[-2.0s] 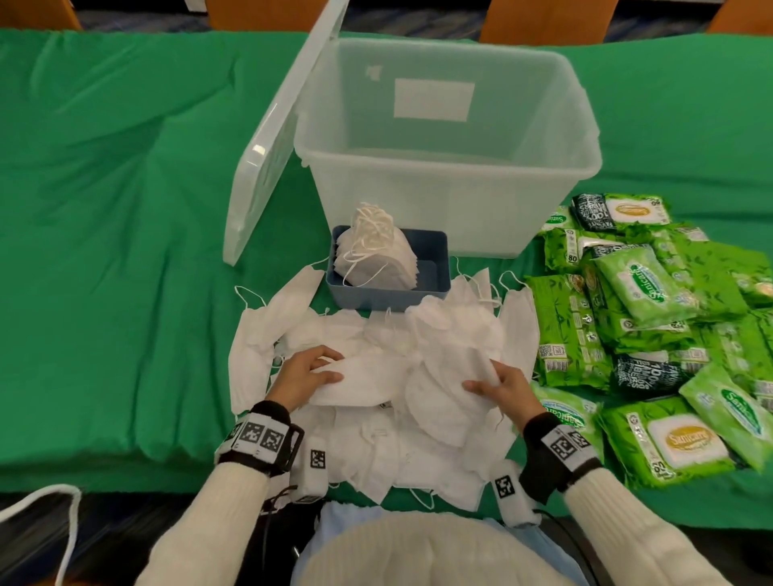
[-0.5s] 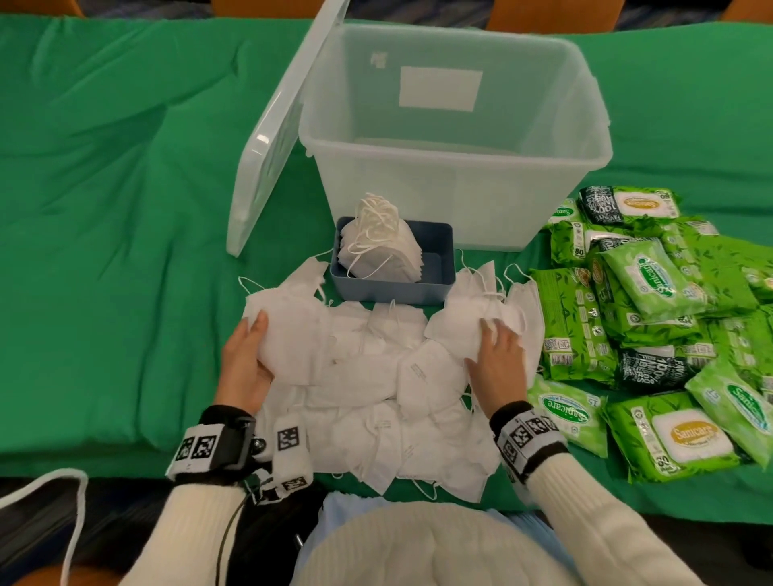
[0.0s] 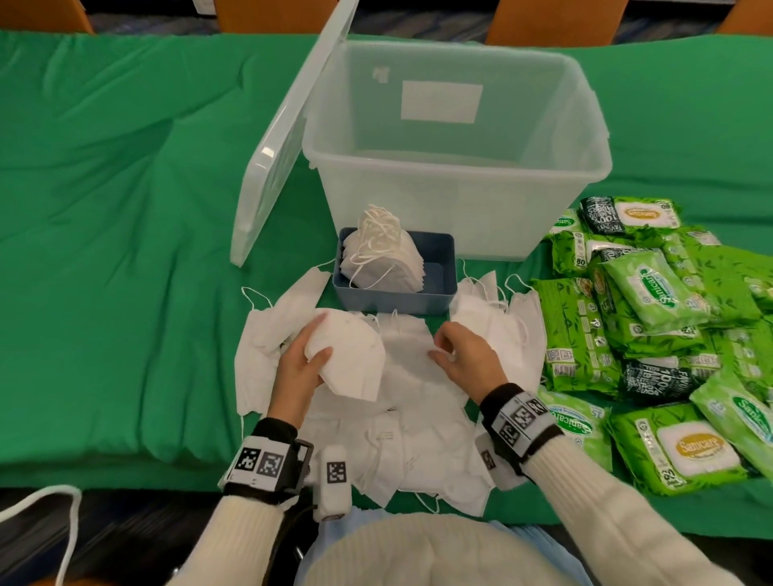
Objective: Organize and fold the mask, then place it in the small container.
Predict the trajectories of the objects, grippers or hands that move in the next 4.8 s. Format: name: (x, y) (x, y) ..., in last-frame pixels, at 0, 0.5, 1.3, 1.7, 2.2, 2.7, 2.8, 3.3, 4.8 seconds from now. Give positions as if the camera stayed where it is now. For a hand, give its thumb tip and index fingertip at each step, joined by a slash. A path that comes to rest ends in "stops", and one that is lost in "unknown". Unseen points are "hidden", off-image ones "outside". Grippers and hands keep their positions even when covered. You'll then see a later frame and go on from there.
stack of folded white masks: (347, 353) (365, 321) (345, 334) (365, 342) (380, 327) (272, 337) (265, 342) (318, 344) (379, 340)
folded white mask: hidden hidden hidden hidden hidden (424, 433) (424, 433) (427, 426) (381, 333)
left hand: (328, 351)/(329, 317) (337, 314)/(371, 313) (338, 327)/(327, 316) (346, 329)/(342, 318) (364, 323)/(362, 309) (254, 332)/(255, 317) (246, 340)/(248, 324) (297, 338)/(301, 325) (372, 336)/(367, 314)
right hand: (430, 350)/(439, 348) (347, 353)/(363, 338) (372, 341)/(376, 347) (398, 315)/(409, 308) (395, 321)/(402, 305) (441, 404)/(437, 391) (434, 467)/(436, 437) (427, 475)/(419, 443) (407, 344)/(413, 287)

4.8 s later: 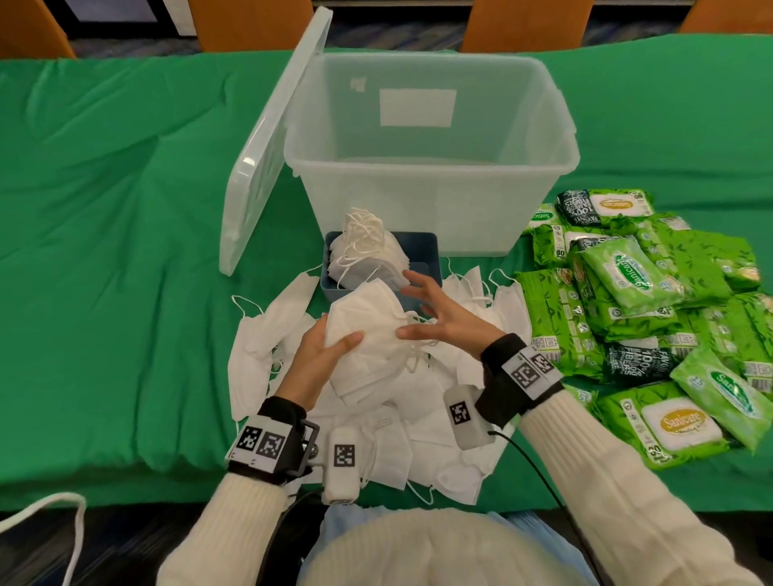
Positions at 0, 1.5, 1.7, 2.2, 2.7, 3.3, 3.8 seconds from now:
stack of folded white masks: (367, 336) (317, 334) (320, 336) (355, 347) (365, 325) (371, 324) (378, 329)
folded white mask: hidden (384, 445) (388, 439) (397, 293) (368, 313) (371, 321) (378, 326)
left hand: (360, 332)/(355, 312) (316, 324)/(309, 318) (320, 327)/(314, 321) (339, 325)/(344, 330) (342, 305)/(360, 315) (360, 311)/(362, 300) (380, 321)/(357, 300)
right hand: (394, 337)/(397, 283) (402, 447)/(420, 451) (406, 436)/(417, 430) (415, 324)/(410, 303) (356, 370)/(350, 343) (385, 318)/(404, 288) (384, 326)/(381, 304)

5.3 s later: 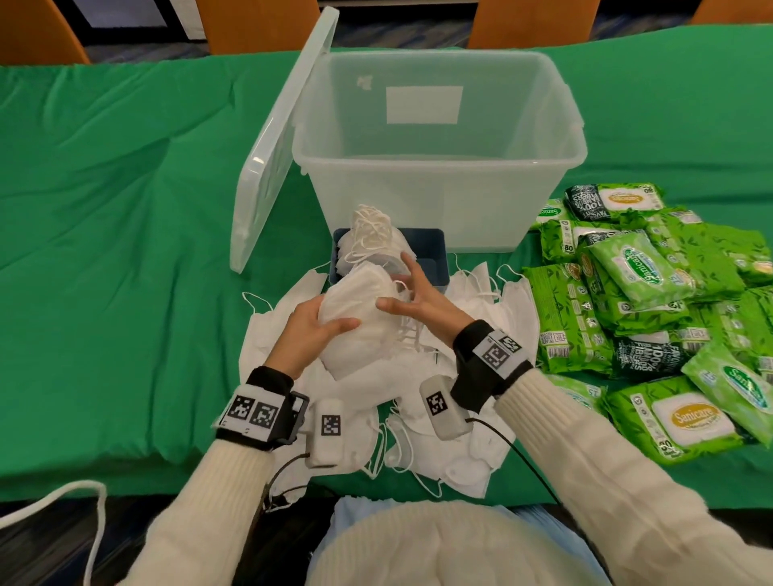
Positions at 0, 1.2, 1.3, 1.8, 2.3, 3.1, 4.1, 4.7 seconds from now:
stack of folded white masks: (360, 319) (340, 319) (340, 319) (321, 327) (272, 331) (277, 342) (375, 335) (368, 326)
folded white mask: (358, 437) (358, 437) (358, 437) (358, 437) (334, 441) (385, 377) (374, 328) (366, 322)
left hand: (359, 320)/(350, 298) (333, 306)/(332, 290) (332, 299)/(331, 287) (311, 320)/(314, 305) (261, 328)/(260, 313) (268, 333)/(265, 320) (358, 318)/(364, 314) (369, 321)/(354, 299)
right hand: (372, 307)/(400, 257) (369, 310)/(371, 305) (371, 310)/(372, 311) (375, 310)/(375, 303) (381, 458)/(370, 452) (435, 376)/(423, 373) (409, 322)/(408, 304) (383, 318)/(414, 267)

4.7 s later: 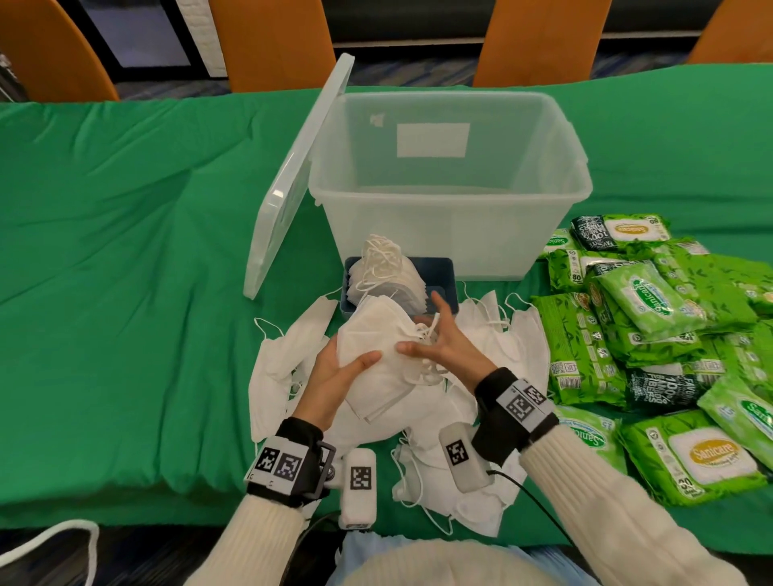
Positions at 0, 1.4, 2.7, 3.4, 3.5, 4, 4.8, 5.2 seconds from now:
stack of folded white masks: (379, 355) (341, 341) (330, 368) (349, 366) (354, 365) (386, 336) (378, 347) (373, 358)
folded white mask: (439, 436) (439, 436) (444, 429) (503, 352) (516, 338) (390, 325) (380, 342) hidden
left hand: (381, 351)/(366, 328) (336, 331)/(335, 322) (333, 356)/(327, 353) (351, 351)/(340, 348) (356, 349)/(345, 347) (370, 364)/(377, 363) (370, 335)/(366, 323) (370, 343)/(363, 329)
right hand: (394, 347)/(425, 297) (404, 321)/(404, 322) (463, 438)/(474, 425) (531, 352)/(535, 350) (532, 338)/(532, 331) (380, 372)/(359, 341) (385, 333)/(404, 246) (427, 331)/(422, 296)

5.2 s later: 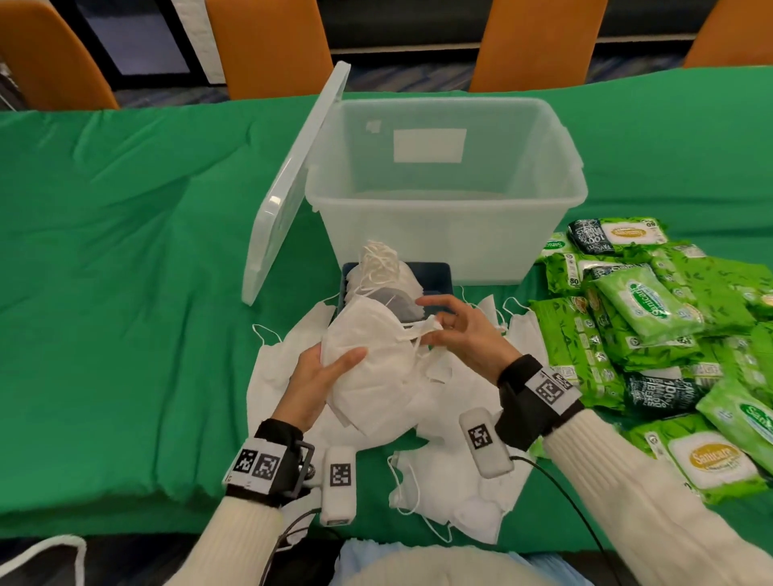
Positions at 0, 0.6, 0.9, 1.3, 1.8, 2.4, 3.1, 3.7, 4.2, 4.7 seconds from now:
stack of folded white masks: (370, 365) (365, 375) (361, 374) (364, 380) (326, 324) (381, 309) (474, 285) (409, 289) (373, 307) (374, 296)
left hand: (366, 351)/(360, 336) (357, 363)/(353, 348) (355, 357)/(351, 346) (370, 369)/(355, 354) (328, 315)/(326, 301) (383, 298)/(377, 297) (395, 326)/(407, 316) (358, 305)/(364, 302) (340, 283)/(366, 261) (325, 278)/(344, 270)
right hand: (424, 338)/(418, 303) (420, 343)/(412, 318) (403, 351)/(397, 334) (395, 364)/(397, 346) (374, 319)/(371, 303) (430, 284)/(403, 287) (485, 306)/(488, 296) (438, 302)/(429, 286) (387, 318)/(377, 302) (395, 306)/(385, 297)

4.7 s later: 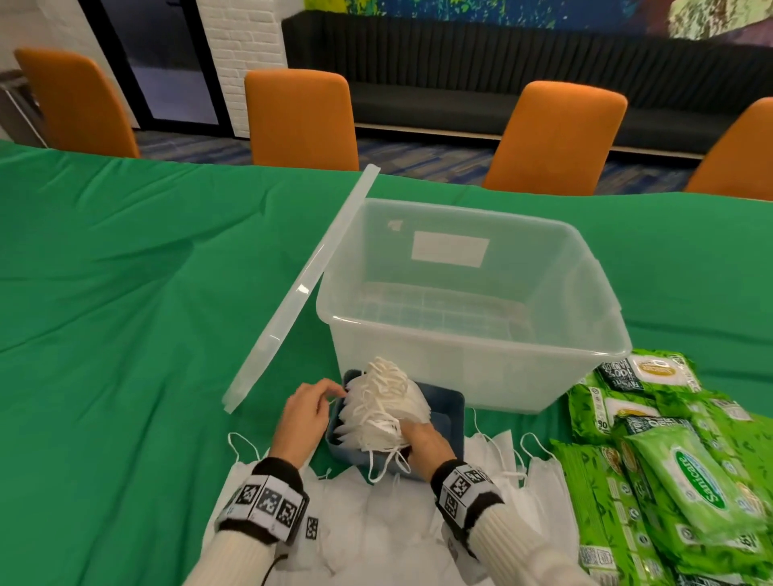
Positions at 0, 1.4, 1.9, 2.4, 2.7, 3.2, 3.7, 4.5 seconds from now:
folded white mask: hidden hidden hidden (338, 520) (338, 520) (337, 512) (346, 555) (364, 553)
left hand: (323, 399)/(346, 392) (364, 377)/(359, 360) (351, 420)/(346, 401) (307, 450)/(313, 421) (273, 551)/(290, 546) (354, 520)/(351, 464) (334, 533)/(343, 534) (357, 551)/(362, 518)
right hand: (399, 441)/(389, 423) (392, 444)/(393, 416) (378, 452)/(431, 413) (414, 460)/(441, 400) (440, 514)/(425, 500) (411, 569)/(394, 558) (429, 523)/(417, 523) (379, 513)/(388, 503)

